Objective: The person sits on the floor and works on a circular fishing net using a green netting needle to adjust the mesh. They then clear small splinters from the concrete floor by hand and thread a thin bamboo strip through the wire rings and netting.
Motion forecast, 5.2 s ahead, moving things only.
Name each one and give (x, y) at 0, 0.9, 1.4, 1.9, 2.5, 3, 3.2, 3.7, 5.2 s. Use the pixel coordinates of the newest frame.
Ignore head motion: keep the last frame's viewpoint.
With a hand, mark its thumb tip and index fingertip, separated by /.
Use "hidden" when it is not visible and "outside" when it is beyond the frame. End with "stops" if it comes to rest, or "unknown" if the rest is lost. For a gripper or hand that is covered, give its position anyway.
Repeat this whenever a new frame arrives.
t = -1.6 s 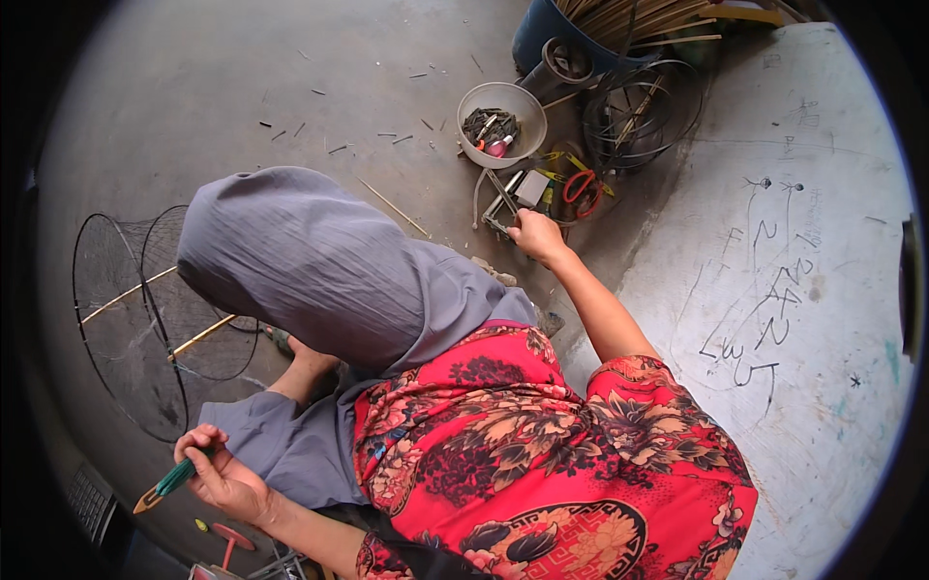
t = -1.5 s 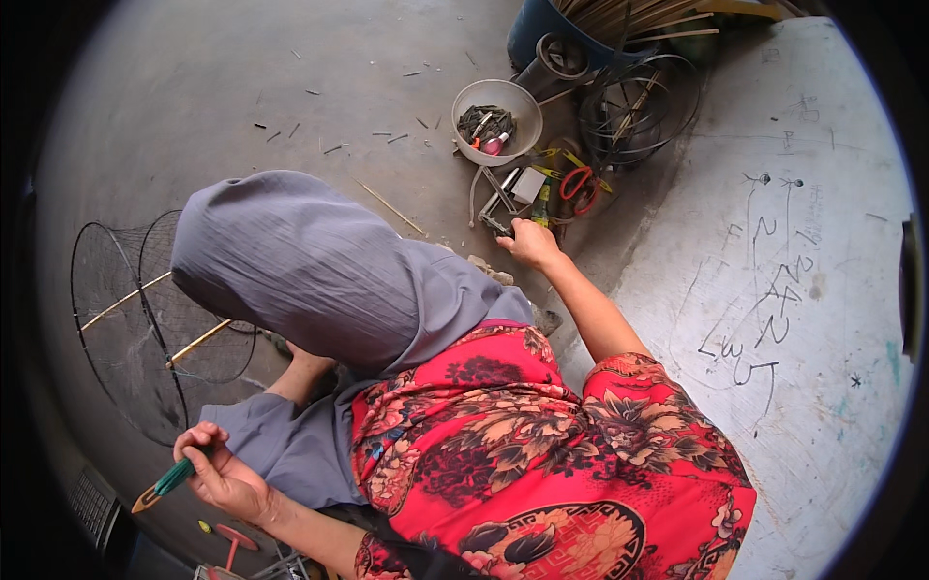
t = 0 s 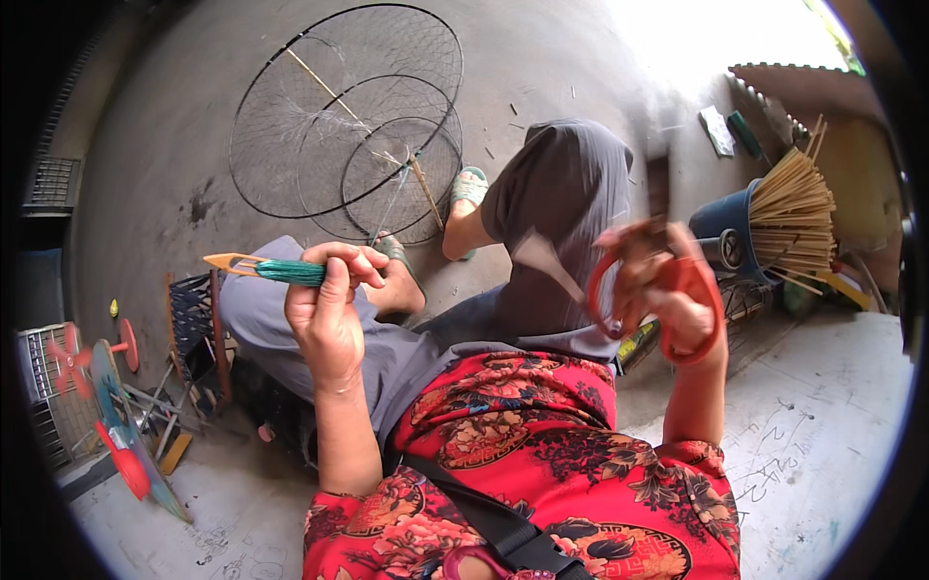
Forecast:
green netting needle: (276, 270) (365, 235) (456, 273) (423, 201) (673, 4) (510, 74) (441, 116) (436, 44) (487, 135)
red-handled scissors: (639, 297) (678, 267) hidden hidden hidden hidden hidden hidden hidden
round net trap with bamboo struts: (353, 128) (353, 128) (353, 128) (365, 105) (649, 38) (679, 87) stops
left hand: (323, 258)/(342, 253) (390, 258)/(401, 254) (455, 304)/(466, 298) (372, 308)/(371, 273) (344, 209)/(345, 194) (244, 191)/(239, 183) (256, 173)/(255, 163) (313, 128)/(302, 109) (345, 119)/(328, 110)
right hand: (632, 291)/(610, 235) (662, 237)/(666, 236) (544, 292)/(528, 259) (418, 167)/(410, 159) (658, 15)/(659, 15) (502, 66)/(492, 56) (438, 109)/(429, 100) (435, 42)/(433, 41) (481, 129)/(465, 125)

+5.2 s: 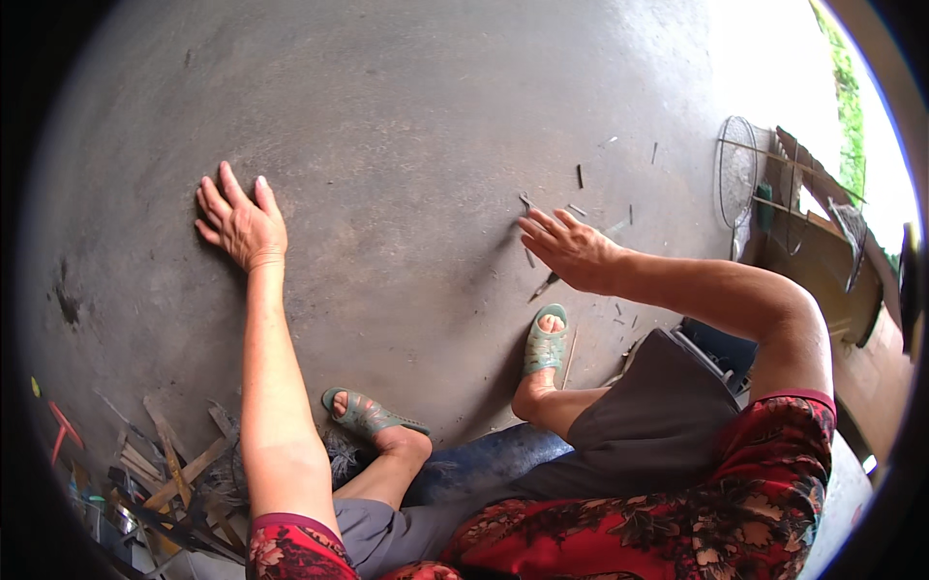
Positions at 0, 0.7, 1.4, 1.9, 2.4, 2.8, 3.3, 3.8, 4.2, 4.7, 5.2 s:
green netting needle: (550, 280) (601, 249) (566, 232) (544, 325) (568, 317) (558, 340) (613, 247) (641, 324) (679, 300) (641, 294) (612, 294)
small dark splinters: (559, 210) (558, 250) (555, 248) (576, 277) (591, 275) (592, 290) (596, 291) (600, 291) (600, 291) (608, 290) (606, 299)
left hand: (251, 176)/(213, 161) (341, 292)/(280, 240) (344, 285)/(284, 232) (340, 285)/(280, 231) (337, 285)/(277, 231) (338, 284)/(279, 232) (336, 283)/(279, 233) (335, 288)/(278, 237) (341, 285)/(285, 232) stops
right hand: (537, 254)/(506, 231) (608, 242)/(607, 212) (568, 215)/(566, 186) (545, 300)/(537, 270) (571, 290)/(575, 261) (563, 318)/(559, 288) (618, 240)/(626, 216) (630, 317)/(645, 301) (668, 297)/(680, 293) (641, 294)/(657, 274) (621, 288)/(626, 260)

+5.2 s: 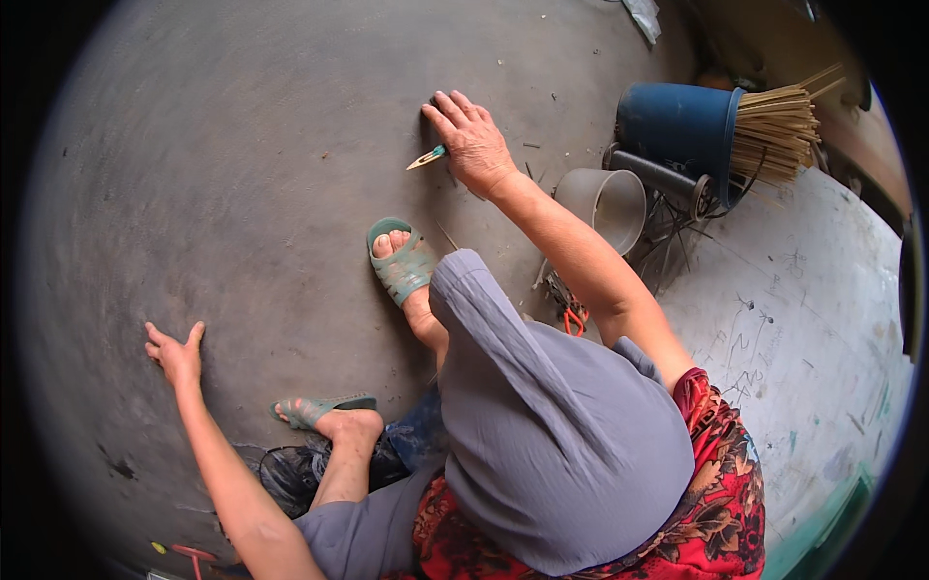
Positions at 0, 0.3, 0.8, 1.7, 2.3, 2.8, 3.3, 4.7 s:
green netting needle: (431, 155) (433, 248) (480, 258) hidden hidden outside outside hidden
black netting with three wire rings: hidden hidden hidden hidden (326, 492) outside outside outside
small dark splinters: (457, 159) (479, 157) (479, 157) hidden hidden hidden hidden hidden
left hand: (191, 324)/(138, 321) (189, 322)/(138, 319) (206, 374)/(185, 359) (360, 573)/(361, 575) (329, 516)/(327, 516) outside outside unknown
right hand: (443, 141)/(419, 108) (437, 232)/(422, 195) (483, 253)/(476, 222) (442, 215)/(426, 224) (461, 216)/(442, 222) outside outside outside

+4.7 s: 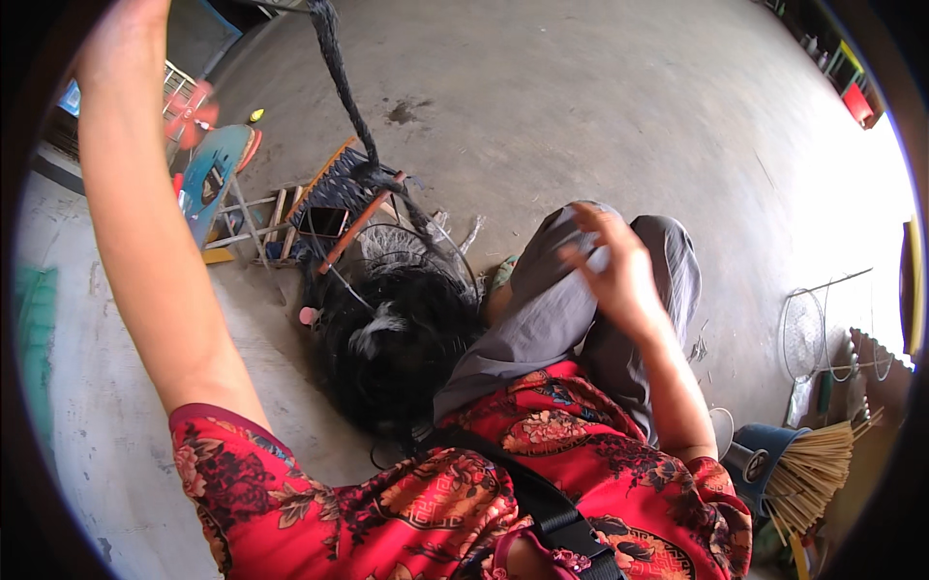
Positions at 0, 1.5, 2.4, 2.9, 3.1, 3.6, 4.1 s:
black netting with three wire rings: (356, 123) (551, 152) (575, 140) (589, 130) (651, 116) (681, 164) (671, 193)
right hand: (546, 260)/(572, 200) (779, 317)/(744, 303) (793, 162)/(782, 152) (749, 170)/(747, 181) (786, 179)/(778, 188) (794, 185)/(784, 180) (784, 181)/(775, 178)

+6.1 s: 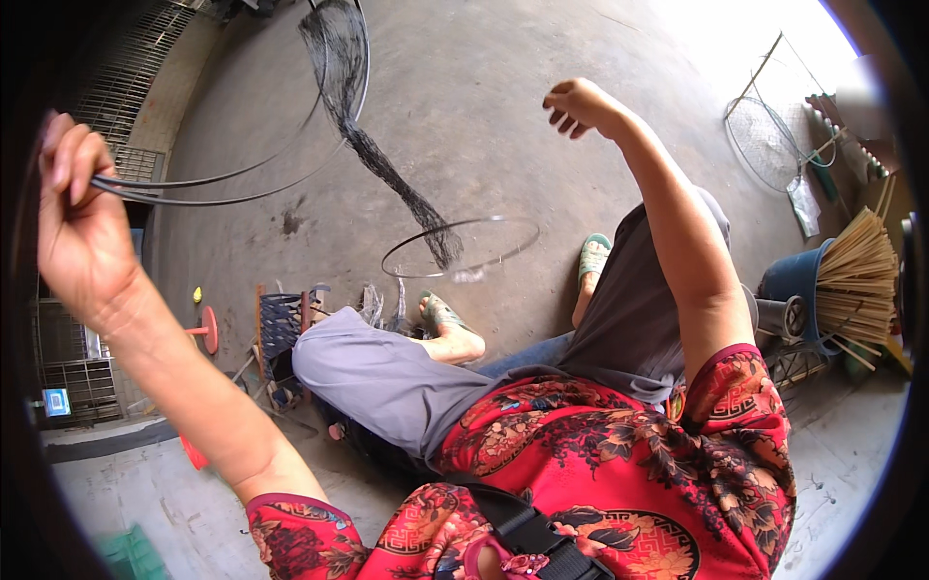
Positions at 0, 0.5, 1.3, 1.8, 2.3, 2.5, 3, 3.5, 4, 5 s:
black netting with three wire rings: hidden hidden (307, 117) (412, 187) (410, 178) (392, 187) (356, 147) (356, 180) (347, 234) (395, 112)
right hand: (536, 99)/(536, 108) (571, 135)/(563, 113) (635, 89)/(628, 90) (388, 194)/(386, 196) (387, 215)/(391, 206) (371, 219)/(369, 206) (461, 93)/(424, 90) (541, 84)/(514, 84) (519, 115)/(479, 114) (392, 263)/(396, 256)

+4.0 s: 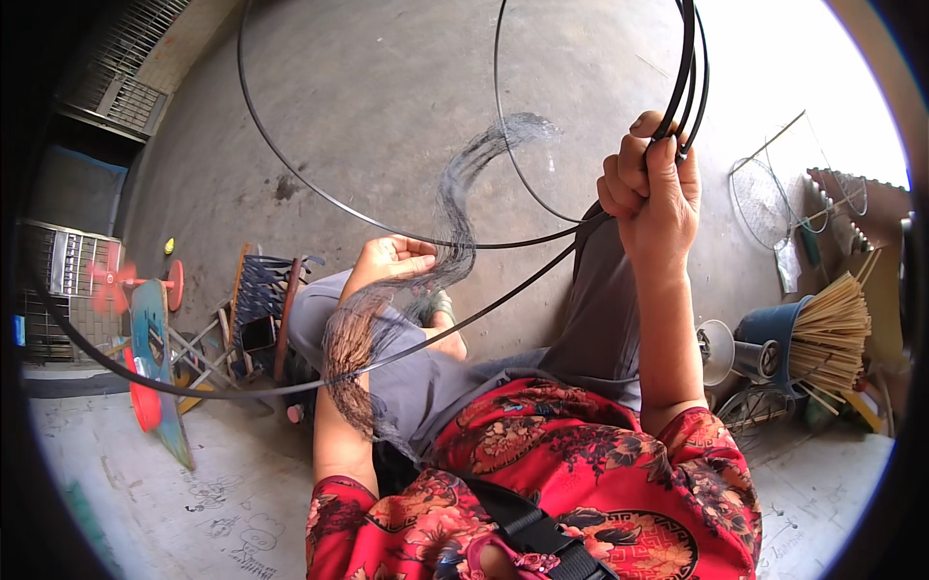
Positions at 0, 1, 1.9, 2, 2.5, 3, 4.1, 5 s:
black netting with three wire rings: (450, 196) (478, 101) (441, 146) (441, 136) (437, 142) (427, 126) (516, 106) (457, 129)
left hand: (418, 253)/(420, 249) (352, 88)/(343, 62) (453, 239)/(459, 223) (398, 205)/(400, 188) (318, 142)/(313, 124) (330, 291)/(319, 280) (483, 249)/(500, 263) (468, 284)/(468, 268)
right hand: (655, 136)/(619, 123) (439, 248)/(446, 242) (466, 216)/(462, 217) (470, 202)/(467, 222) (456, 205)/(446, 214) (568, 157)/(546, 177) (501, 194)/(491, 187) (582, 146)/(544, 154)

